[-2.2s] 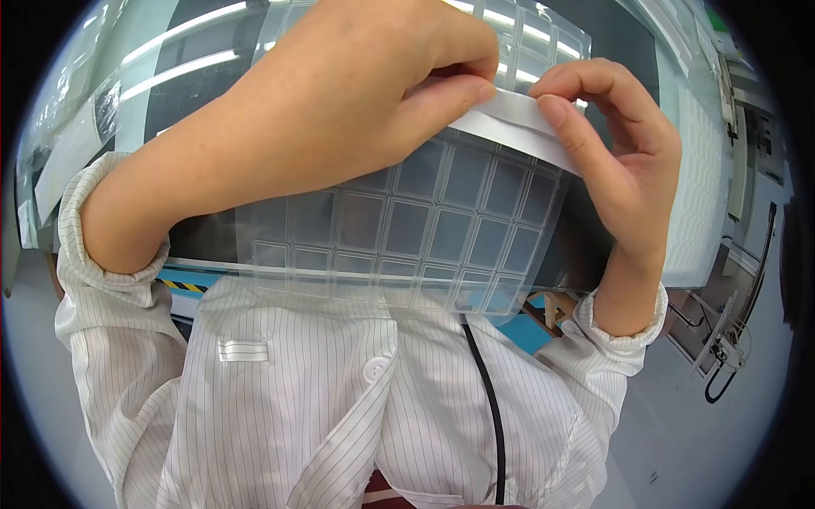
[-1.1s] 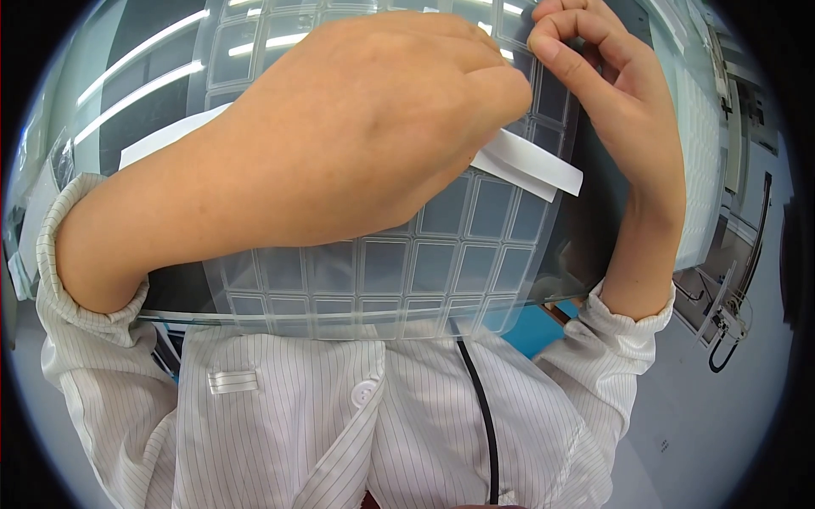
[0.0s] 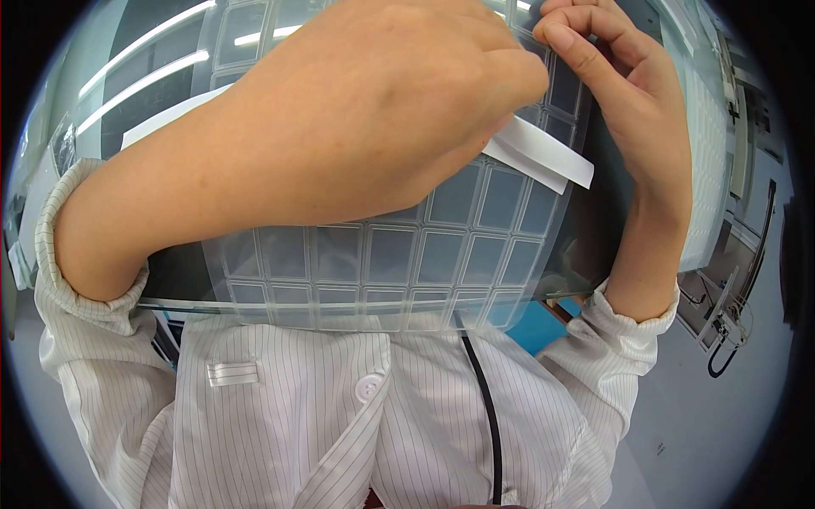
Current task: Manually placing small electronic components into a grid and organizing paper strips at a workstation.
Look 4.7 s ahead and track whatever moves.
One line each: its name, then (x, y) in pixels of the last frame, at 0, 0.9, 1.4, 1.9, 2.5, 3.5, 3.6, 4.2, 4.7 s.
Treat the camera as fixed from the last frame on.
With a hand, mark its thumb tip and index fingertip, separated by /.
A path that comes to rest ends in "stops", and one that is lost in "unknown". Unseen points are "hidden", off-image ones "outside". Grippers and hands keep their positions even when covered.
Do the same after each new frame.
folded white paper strip: (513, 143) (509, 108) (526, 148) (514, 144) (508, 141) (554, 139) (546, 96) (443, 52) (477, 87)
left hand: (484, 136)/(506, 100) (491, 77)/(476, 61) (507, 119)/(518, 90) (502, 125)/(523, 96) (475, 95)/(483, 67) (565, 129)/(578, 101) (508, 57)/(494, 41) (407, 27)/(379, 30) (447, 54)/(420, 47)
right hand: (542, 32)/(545, 41) (553, 86)/(553, 72) (590, 49)/(587, 52) (567, 49)/(575, 59) (563, 48)/(576, 54) (572, 29)/(587, 27) (580, 37)/(588, 32) (535, 52)/(534, 44) outside

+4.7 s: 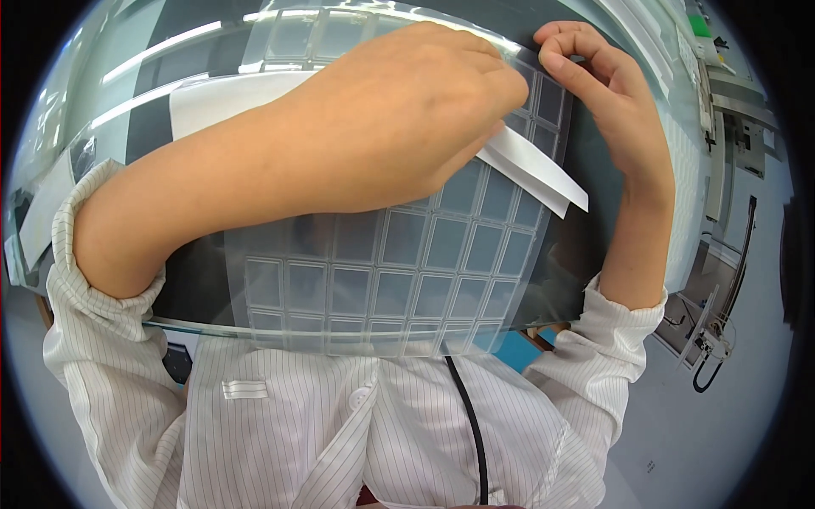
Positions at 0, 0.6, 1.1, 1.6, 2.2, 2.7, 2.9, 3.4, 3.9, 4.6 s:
folded white paper strip: (506, 150) (521, 155) (521, 152) (516, 150) (477, 100) (491, 106) (474, 83) (467, 116) (480, 130) (496, 142)
left hand: (487, 122)/(468, 115) (514, 128)/(516, 102) (514, 130)/(517, 102) (506, 128)/(509, 101) (447, 77)/(430, 63) (469, 88)/(454, 74) (449, 62)/(439, 54) (448, 100)/(447, 79) (465, 105)/(473, 79) (483, 122)/(492, 91)
right hand: (550, 60)/(547, 62) (547, 66)/(550, 76) (541, 68)/(550, 73) (544, 61)/(545, 72) (525, 87)/(521, 88) (542, 90)/(542, 89) (540, 64)/(545, 73) (519, 18)/(510, 21) (504, 30)/(513, 40) (516, 42)/(526, 46)

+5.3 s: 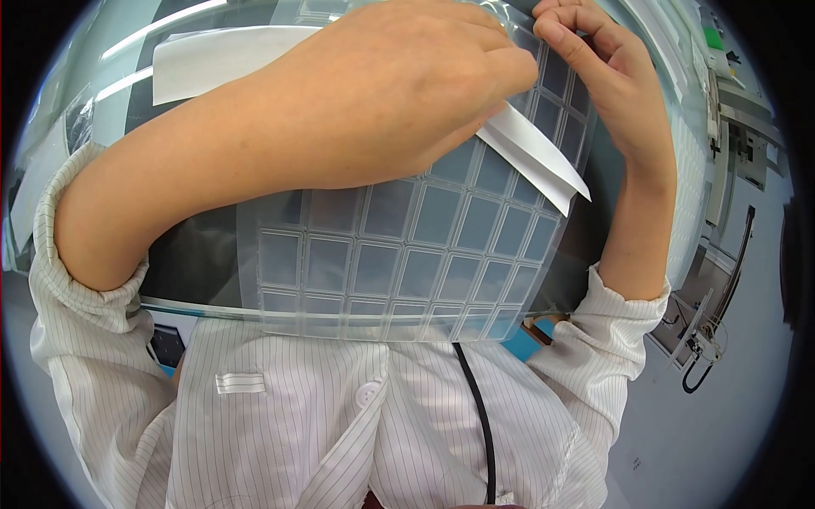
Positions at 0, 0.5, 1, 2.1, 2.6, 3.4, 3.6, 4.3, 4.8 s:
folded white paper strip: (506, 130) (502, 125) (467, 86) (488, 136) (509, 148) (521, 160) (515, 149) (477, 93) (487, 137)
left hand: (483, 105)/(491, 78) (478, 103)/(479, 77) (438, 56)/(421, 44) (450, 96)/(458, 83) (458, 119)/(477, 99) (458, 122)/(479, 102) (461, 112)/(480, 92) (450, 59)/(447, 47) (414, 112)/(433, 92)
right hand: (538, 22)/(542, 36) (535, 9)/(551, 17) (510, 67)/(506, 54) (507, 31)/(518, 39) (524, 42)/(532, 40) (534, 29)/(530, 38) (507, 22)/(528, 11) (510, 76)/(514, 68) (498, 7)/(498, 12)

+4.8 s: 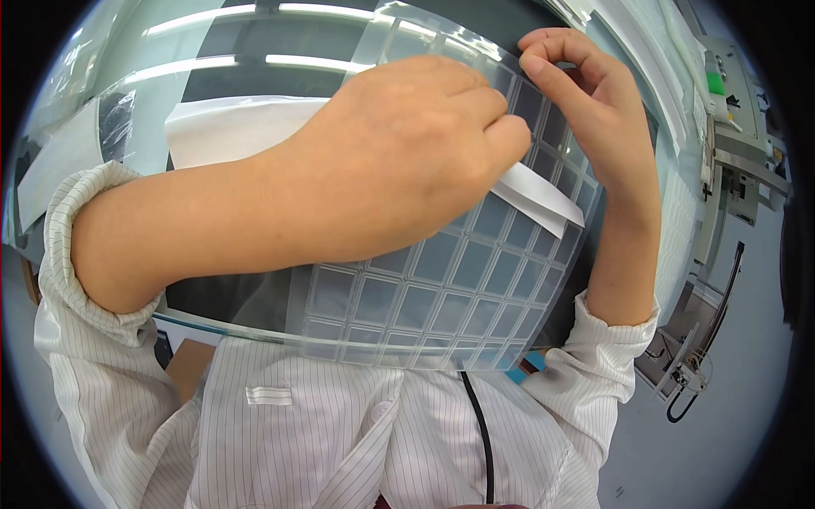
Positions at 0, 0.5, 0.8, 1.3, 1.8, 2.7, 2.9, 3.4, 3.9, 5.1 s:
folded white paper strip: (514, 186) (532, 194) (532, 197) (540, 196) (541, 192) (491, 191) (493, 188) (526, 244) (569, 221) (569, 223)
left hand: (451, 155)/(473, 140) (461, 167)/(481, 152) (460, 168)/(481, 153) (469, 164)/(490, 149) (475, 160)/(502, 144) (468, 163)/(481, 156) (474, 169)/(481, 161) (503, 209)/(522, 207) (550, 191)/(569, 182) (547, 191)/(561, 186)
right hand: (532, 63)/(530, 66) (533, 80)/(534, 81) (531, 80)/(534, 80) (525, 76)/(536, 78) (541, 71)/(535, 74) (509, 179)/(516, 164) (513, 175)/(527, 168) (603, 127)/(598, 123) (597, 130)/(596, 137) (603, 137)/(597, 141)

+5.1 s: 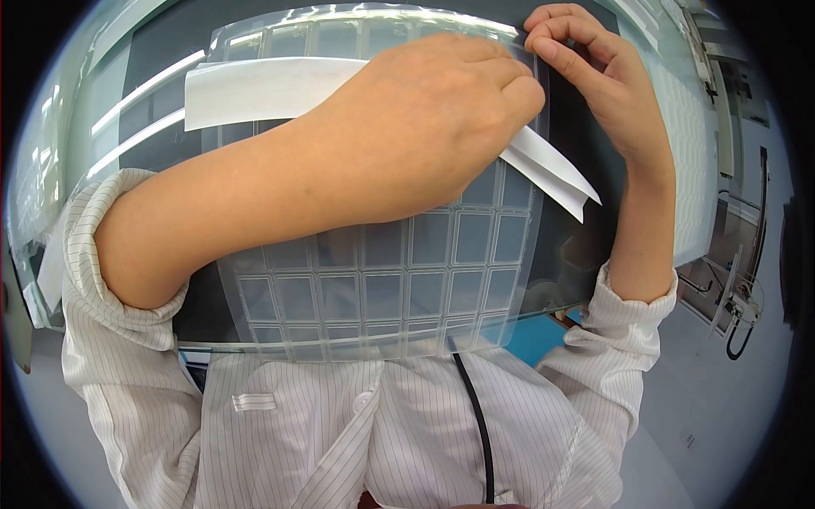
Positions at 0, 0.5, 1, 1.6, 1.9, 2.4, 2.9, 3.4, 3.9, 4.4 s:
folded white paper strip: (523, 150) (517, 142) (396, 39) (288, 116) (332, 177) (326, 180) (332, 205) (356, 161) (368, 150) (366, 151)
clear plastic grid sheet: (405, 227) (405, 227) (395, 186) (428, 120) (379, 119) stops
left hand: (484, 123)/(495, 111) (486, 116)/(492, 103) (352, 36)/(356, 17) (246, 108)/(245, 95) (301, 155)/(295, 140) (294, 182)/(280, 163) (300, 193)/(290, 182) (323, 143)/(315, 133) (330, 138)/(327, 123) (329, 137)/(328, 126)
right hand: (536, 42)/(534, 49) (521, 31)/(529, 20) (556, 40)/(560, 41) outside (373, 134)/(366, 105) (390, 169)/(385, 150) (388, 179)/(373, 160) (398, 16)/(412, 20) (397, 31)/(412, 34) (382, 33)/(402, 30)

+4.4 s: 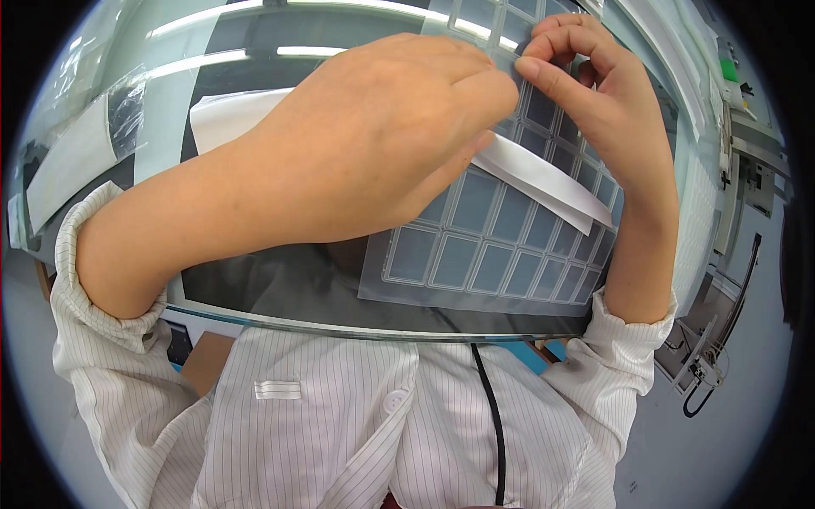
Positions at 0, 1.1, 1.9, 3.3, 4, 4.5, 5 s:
folded white paper strip: (497, 155) (492, 163) (469, 168) (459, 257) (480, 265) (481, 269) (467, 207)
left hand: (465, 129)/(472, 120) (473, 147)/(483, 118) (455, 152)/(431, 127) (423, 228)/(431, 226) (443, 239)/(458, 230) (444, 243)/(465, 231) (440, 188)/(440, 176)
right hand: (524, 60)/(537, 65) (514, 55)/(522, 55) (521, 165)/(523, 147) (491, 169)/(500, 166) (526, 175)/(526, 171) (518, 156)/(530, 141) (515, 208)/(520, 194)

